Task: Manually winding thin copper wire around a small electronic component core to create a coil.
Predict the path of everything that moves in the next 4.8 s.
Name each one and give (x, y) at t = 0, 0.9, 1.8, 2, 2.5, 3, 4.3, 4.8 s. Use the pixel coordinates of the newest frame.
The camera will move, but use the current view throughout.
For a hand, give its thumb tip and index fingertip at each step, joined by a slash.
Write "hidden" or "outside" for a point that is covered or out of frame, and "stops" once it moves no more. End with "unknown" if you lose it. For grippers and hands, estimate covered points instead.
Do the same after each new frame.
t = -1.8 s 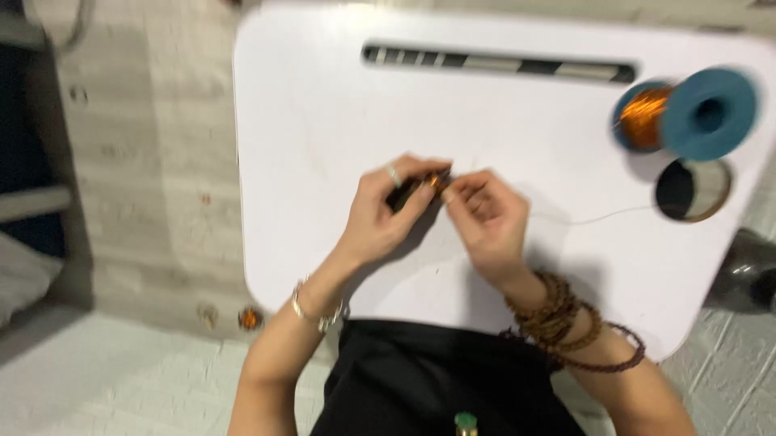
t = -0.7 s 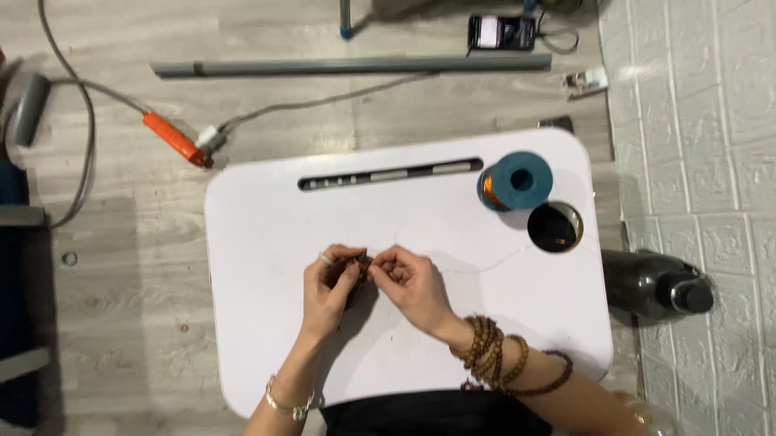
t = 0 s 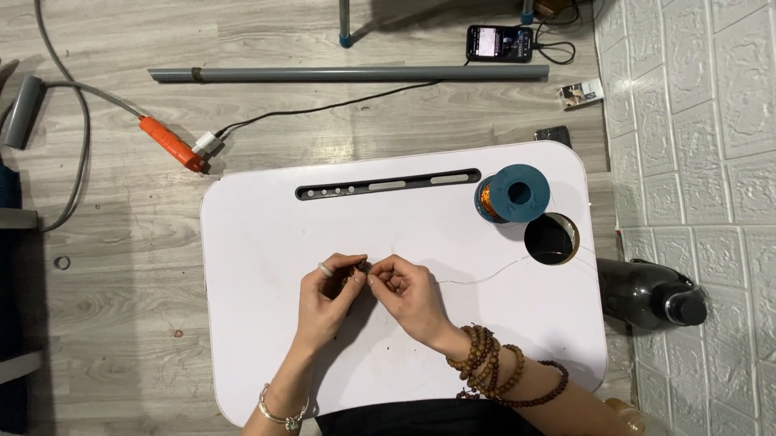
small cylindrical core with copper coil: (354, 272) (362, 267) (364, 266) (362, 268) (355, 267) (366, 278) stops
thin copper wire strand: (467, 282) (469, 278) (469, 281) (469, 280) (476, 278) (494, 286) (497, 289) (500, 297)
left hand: (367, 280)/(367, 263) (368, 269)/(373, 254) (369, 273)/(377, 249) (372, 273)/(378, 250) (369, 268)/(376, 250) (378, 280)/(378, 261) (376, 288)/(380, 263) (379, 295)/(380, 261)
right hand: (369, 277)/(368, 278) (375, 273)/(373, 275) (379, 271)/(380, 271) (377, 271)/(379, 270) (379, 269)/(377, 268) (392, 270)/(389, 270) stops

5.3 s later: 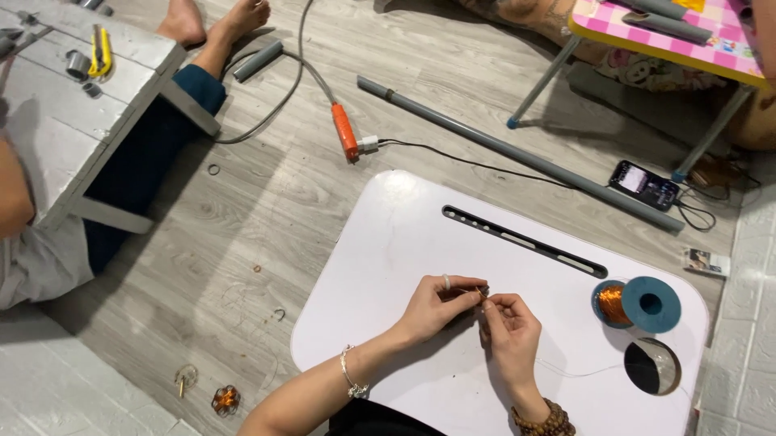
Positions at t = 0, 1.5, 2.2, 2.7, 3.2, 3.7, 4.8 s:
thin copper wire strand: (572, 374) (570, 389) (565, 382) (557, 380) (552, 382) (551, 379) (553, 386)
right hand: (485, 305)/(483, 304) (484, 310)/(484, 311) (483, 310)/(485, 315) (481, 318)/(489, 315) stops

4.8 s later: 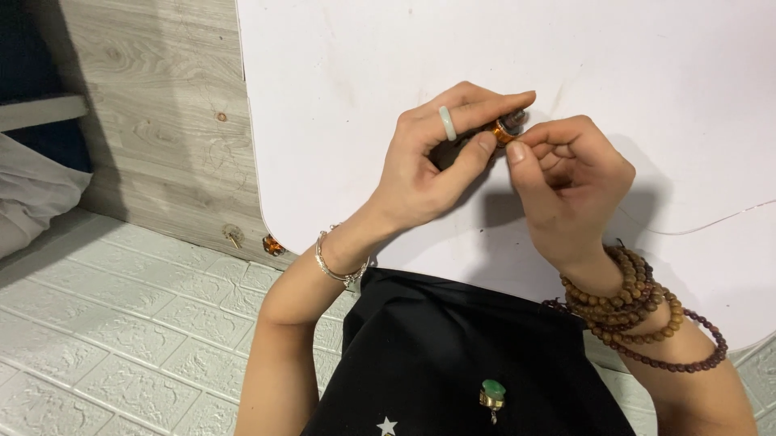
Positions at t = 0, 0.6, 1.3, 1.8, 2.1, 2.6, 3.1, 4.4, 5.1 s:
small cylindrical core with copper coil: (492, 133) (482, 136) (474, 142) (491, 133) (479, 139) (470, 144) (473, 142) (481, 133) (475, 139)
left hand: (492, 142)/(524, 105) (495, 156)/(527, 106) (489, 157)/(517, 122) (492, 142)/(521, 108) (482, 153)/(522, 115) (488, 164)/(515, 130) (491, 158)/(517, 116) (487, 146)/(518, 106) (491, 153)/(515, 115)

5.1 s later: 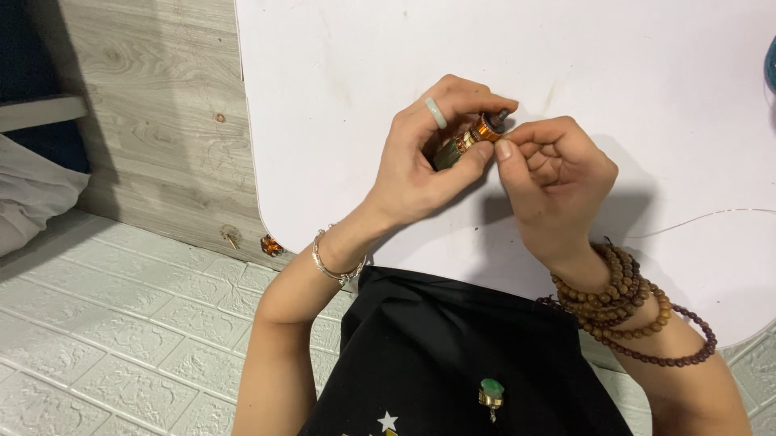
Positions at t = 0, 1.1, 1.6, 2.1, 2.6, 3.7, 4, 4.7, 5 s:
thin copper wire strand: (655, 234) (654, 253) stops

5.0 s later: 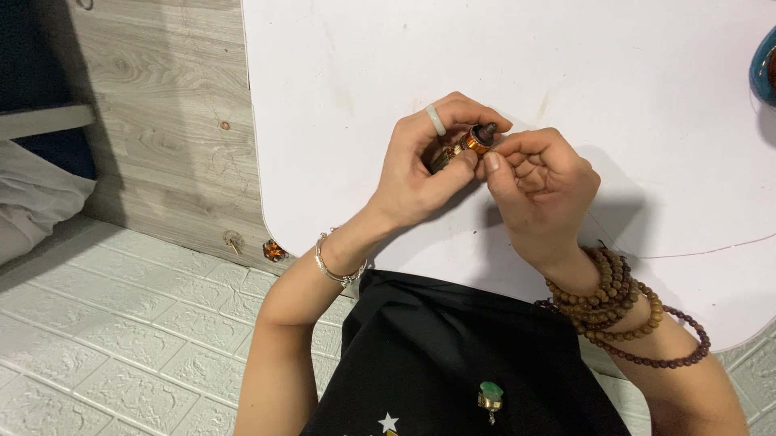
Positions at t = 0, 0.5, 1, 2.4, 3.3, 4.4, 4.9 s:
small cylindrical core with copper coil: (464, 147) (464, 146) (471, 144) (467, 148) (478, 141) (478, 144) (484, 138)
thin copper wire strand: (645, 257) (647, 256) (646, 256) (645, 256) (653, 263) (655, 255) (683, 261)
left hand: (474, 162)/(501, 131) (475, 161)/(500, 133) (472, 159)/(506, 121) (486, 164)/(508, 127) (499, 158)/(514, 112) (499, 162)/(509, 120) (492, 149)/(518, 108)
right hand: (489, 160)/(499, 154) (489, 160)/(497, 151) (495, 157)/(504, 153) (494, 158)/(506, 154) (507, 149)/(516, 146) (506, 154)/(515, 147) (509, 149)/(519, 143)

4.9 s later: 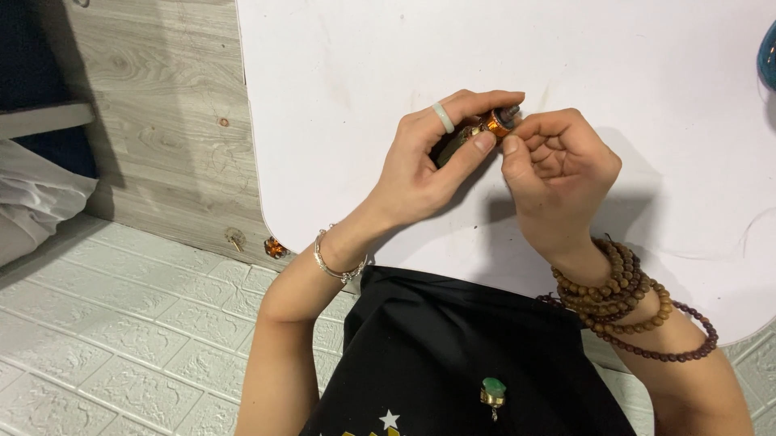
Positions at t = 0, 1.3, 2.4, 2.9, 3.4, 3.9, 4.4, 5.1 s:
small cylindrical core with copper coil: (483, 131) (466, 138) (477, 134) (488, 136) (466, 138) (467, 139) (484, 135) (480, 131)
thin copper wire strand: (685, 254) (643, 218) (645, 220) (652, 213) (659, 213) (650, 215) (652, 213) (656, 203)
left hand: (491, 143)/(518, 101) (476, 153)/(498, 121) (479, 146)/(505, 106) (479, 135)/(509, 107) (477, 153)/(500, 120) (481, 154)/(503, 118) (482, 134)/(511, 103) (490, 146)/(513, 100)
right hand: (509, 142)/(518, 136) (493, 151)/(504, 143) (500, 148)/(510, 144) (505, 145)/(517, 140) (497, 150)/(507, 146) (497, 152)/(508, 146) (505, 145)/(513, 140) (504, 145)/(512, 138)

